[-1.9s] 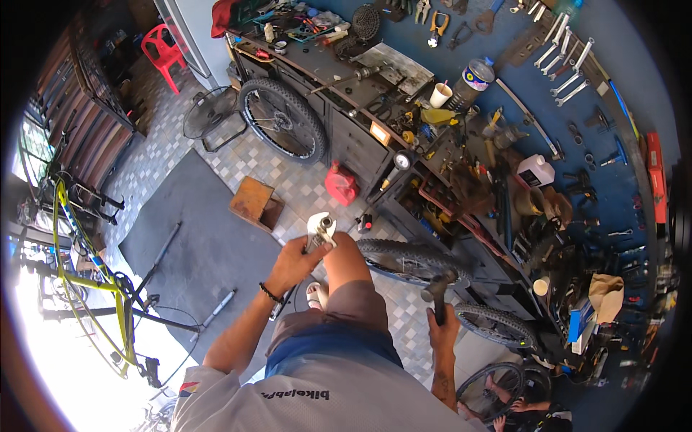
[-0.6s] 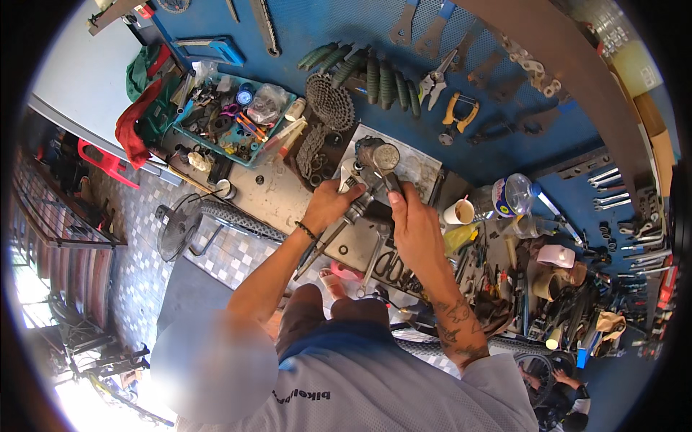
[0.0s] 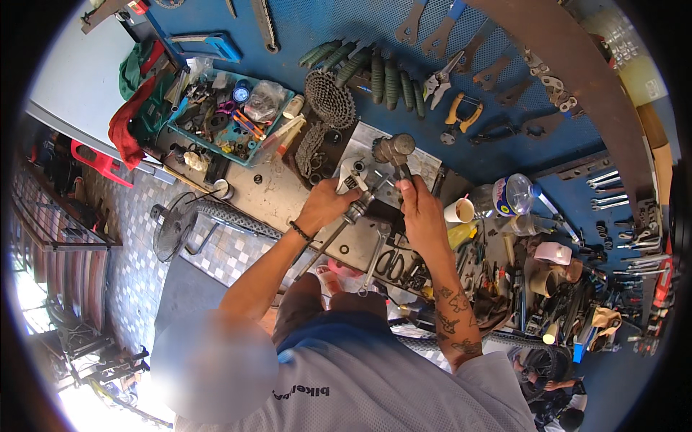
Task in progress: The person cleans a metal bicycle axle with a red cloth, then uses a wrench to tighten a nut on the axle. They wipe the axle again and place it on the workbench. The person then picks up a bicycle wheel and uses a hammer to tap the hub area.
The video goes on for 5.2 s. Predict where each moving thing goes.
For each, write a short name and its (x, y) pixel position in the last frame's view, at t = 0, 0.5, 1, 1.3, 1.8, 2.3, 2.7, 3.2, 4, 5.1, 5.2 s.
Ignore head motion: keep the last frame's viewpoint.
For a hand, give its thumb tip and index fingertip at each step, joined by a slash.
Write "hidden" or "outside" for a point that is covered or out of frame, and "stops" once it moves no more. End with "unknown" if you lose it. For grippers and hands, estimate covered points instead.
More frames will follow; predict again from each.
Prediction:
silver adjustable wrench: (348, 178) (302, 192) (269, 316) (344, 356) (412, 398) (459, 419) (486, 429) (426, 428) (339, 425) (335, 351) (313, 331)
black-handled hammer with worn blue face: (397, 154) (422, 201) (435, 352) (449, 426) outside outside outside (639, 304) (630, 256) (612, 336) hidden
small cylindrical metal hub part: (358, 167) (314, 181) hidden hidden hidden hidden hidden hidden hidden (340, 343) (334, 301)
left hand: (361, 191)/(345, 198) (304, 193)/(297, 224) (268, 294)/(270, 320) (347, 357)/(332, 366) (398, 412)/(386, 412) (460, 428)/(448, 430) (489, 427)/(476, 431) (432, 422)/outside (337, 423)/(342, 431) (332, 350)/(332, 365) (310, 332)/(313, 348)
right hand: (405, 183)/(404, 185) (414, 222)/(419, 226) (402, 335)/(411, 336) (398, 394)/(405, 386) (413, 431)/(418, 419) outside (505, 431)/(503, 428) (629, 333)/(630, 323) (648, 260)/(644, 268) (347, 347)/(349, 339) (335, 303)/(339, 295)

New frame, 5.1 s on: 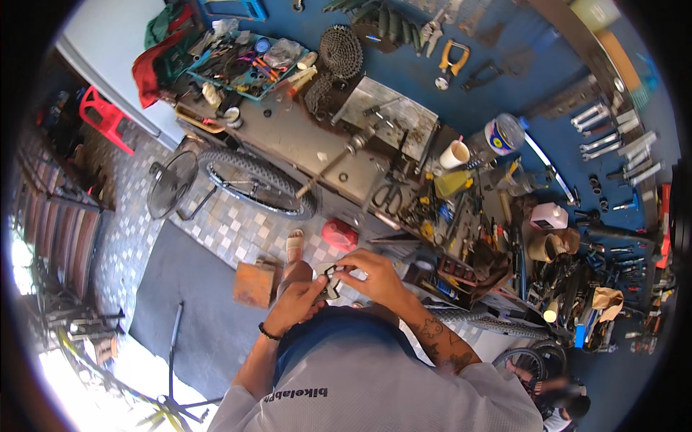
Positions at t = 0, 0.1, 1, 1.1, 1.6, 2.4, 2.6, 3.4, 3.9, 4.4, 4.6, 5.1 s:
silver adjustable wrench: (325, 285) (303, 259) (239, 198) (242, 196) (240, 196) (234, 189) (232, 190) (222, 200) (225, 196) stops
small dark metal ring: hidden hidden hidden hidden hidden hidden (338, 128) (281, 120) (277, 117) (272, 121) (266, 121) (263, 122)
small cylindrical metal hub part: (333, 270) (330, 218) (361, 132) (358, 136) (337, 130) (357, 124) hidden hidden hidden hidden hidden hidden
left hand: (323, 280)/(321, 305) (300, 256)/(301, 282) (238, 196)/(236, 221) (241, 193)/(239, 219) (240, 193)/(236, 217) (235, 192)/(230, 211) (234, 194)/(230, 211) (225, 203)/(225, 221) (228, 200)/(227, 218) stops
right hand: (341, 271)/(344, 261) (331, 220)/(336, 213) (357, 135)/(360, 126) (356, 140)/(359, 132) (335, 134)/(340, 127) (353, 127)/(368, 119) (337, 133)/(345, 125) (281, 126)/(283, 119) (286, 123)/(289, 115) (274, 126)/(275, 121) (269, 126)/(271, 118) (277, 129)/(280, 120)

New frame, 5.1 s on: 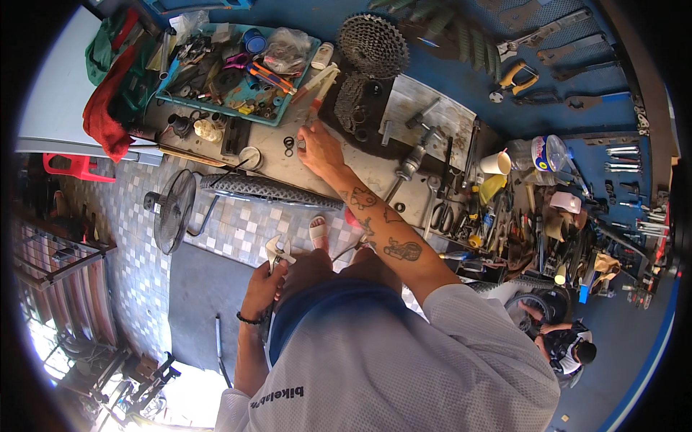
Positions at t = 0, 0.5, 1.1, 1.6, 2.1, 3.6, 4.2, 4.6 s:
silver adjustable wrench: (277, 255) (284, 253) (274, 259) (278, 257) (276, 257) outside hidden hidden
small cylindrical metal hub part: hidden (380, 139) (359, 94) hidden hidden hidden hidden hidden
left hand: (285, 261)/(284, 275) (290, 260)/(290, 273) (281, 265)/(280, 279) (283, 263)/(282, 277) (282, 263)/(281, 277) outside outside unknown
right hand: (301, 150)/(303, 139) (376, 140)/(378, 134) (357, 100)/(362, 94) (361, 147)/(367, 141) (344, 104)/(352, 97) (431, 273)/(432, 274) (433, 277)/(434, 277) (444, 304)/(445, 303)

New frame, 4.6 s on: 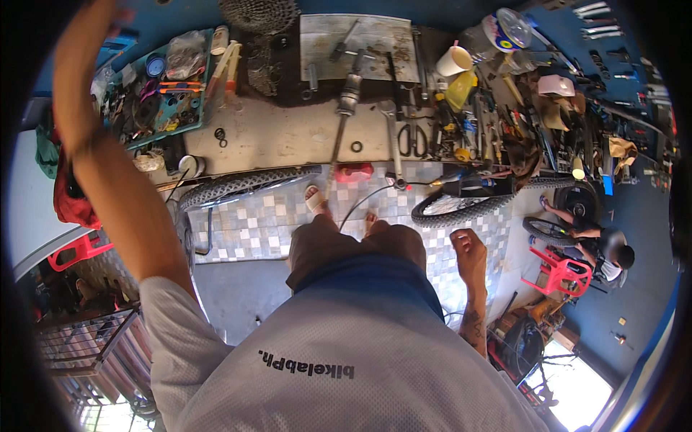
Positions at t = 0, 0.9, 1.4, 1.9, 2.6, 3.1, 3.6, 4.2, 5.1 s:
black-handled hammer with worn blue face: (638, 120) (638, 120) (638, 120) (638, 120) (638, 120) (638, 121) (661, 147) (263, 267) (178, 187)
bicycle wheel with black tire and disc rotor: (249, 187) (249, 187) (249, 187) (249, 187) (254, 190) (279, 212) (233, 299) (204, 354) (229, 291)
steel punch rod: hidden (467, 115) (499, 169) (528, 237) (521, 265) hidden hidden hidden hidden
right hand: (452, 236)/(454, 235) (466, 125)/(473, 123) (467, 113)/(477, 115) (513, 239)/(506, 236) (531, 259)/(526, 249) (630, 100)/(634, 115) (654, 132)/(651, 142) (264, 248)/(269, 233) (189, 190)/(183, 176)

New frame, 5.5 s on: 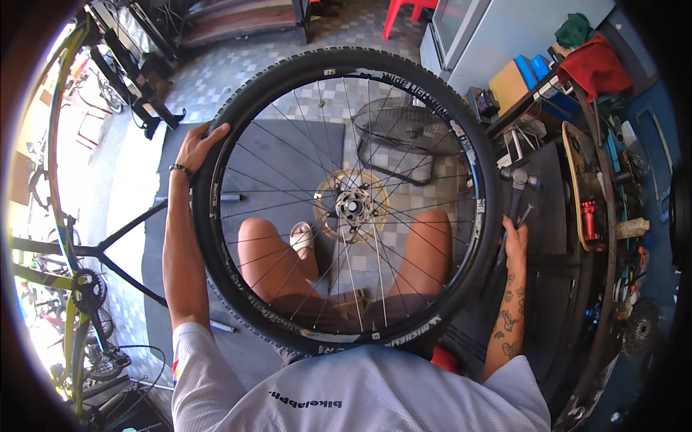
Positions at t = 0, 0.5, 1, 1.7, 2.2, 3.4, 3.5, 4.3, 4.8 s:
black-handled hammer with worn blue face: (519, 186) (518, 186) (174, 202) (229, 186) (338, 170) (332, 162) (338, 167) (193, 194) (166, 247)
bicycle wheel with black tire and disc rotor: (350, 205) (350, 205) (350, 205) (350, 205) (350, 205) (350, 205) (350, 205) (350, 205) (340, 181)
steel punch rod: (523, 219) (526, 253) (422, 177) (360, 195) (356, 192) hidden hidden (519, 146) (533, 177)
left hand: (226, 126)/(221, 136) (259, 158)/(259, 156) (172, 235)/(193, 227) (216, 240)/(229, 232) (288, 225)/(297, 187) (284, 200)/(291, 197) (298, 204)/(307, 194) (202, 211)/(192, 219) (181, 242)/(190, 245)
right hand: (505, 214)/(503, 216) (500, 245)/(491, 247) (404, 159)/(387, 181) (362, 201)/(350, 189) (356, 203)/(350, 187) (351, 203)/(349, 188) (352, 204)/(351, 189) (511, 147)/(514, 149) (516, 139)/(518, 134)

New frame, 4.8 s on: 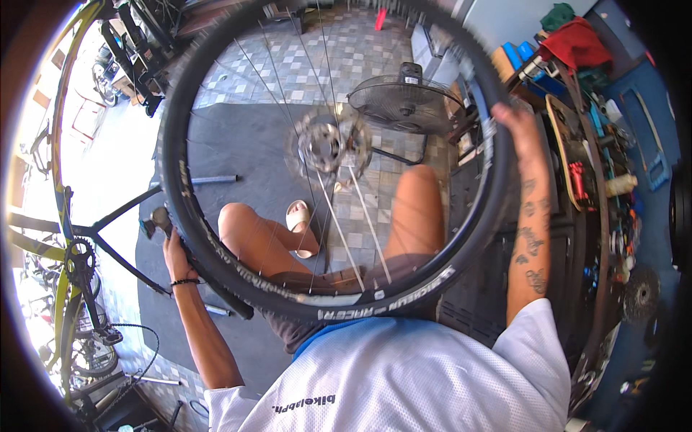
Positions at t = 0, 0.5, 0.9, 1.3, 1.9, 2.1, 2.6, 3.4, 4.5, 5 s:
black-handled hammer with worn blue face: (159, 225) (155, 145) (147, 187) (164, 190) (267, 139) (261, 131) (279, 131) (298, 145) (297, 76) (334, 87)
bicycle wheel with black tire and disc rotor: (330, 149) (565, 264) (465, 240) (471, 258) (475, 250) stops
steel punch rod: (515, 141) (529, 172) (540, 198) (547, 263) (346, 134) (356, 130) (350, 147) (349, 178) (595, 377) (568, 376)
left hand: (174, 222)/(183, 225) (173, 148)/(180, 151) (160, 197)/(164, 196) (174, 200)/(183, 209) (267, 145)/(271, 150) (261, 134)/(267, 139) (282, 133)/(285, 140) (305, 149)/(303, 156) (314, 96)/(301, 91) (334, 96)/(320, 90)

